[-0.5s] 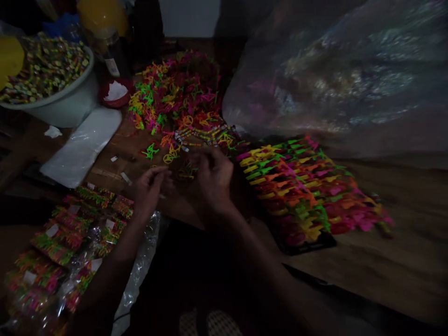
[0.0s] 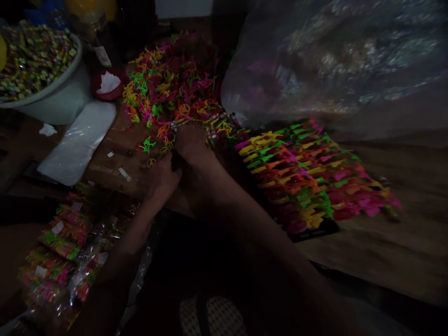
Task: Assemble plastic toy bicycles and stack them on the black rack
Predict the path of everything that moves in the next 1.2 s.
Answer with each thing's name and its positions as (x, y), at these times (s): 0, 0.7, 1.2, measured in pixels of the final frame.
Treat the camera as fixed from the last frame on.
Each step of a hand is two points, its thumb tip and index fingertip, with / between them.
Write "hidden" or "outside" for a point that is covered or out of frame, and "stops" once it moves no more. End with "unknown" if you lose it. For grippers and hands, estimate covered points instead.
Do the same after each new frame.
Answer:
green toy bicycle with yellow wheels: (182, 168) (178, 172) (194, 161)
left hand: (176, 169)/(177, 161) (172, 169)/(174, 165) (197, 163)/(195, 157)
right hand: (182, 136)/(176, 138) (203, 181)/(203, 178) (200, 180)/(195, 166)

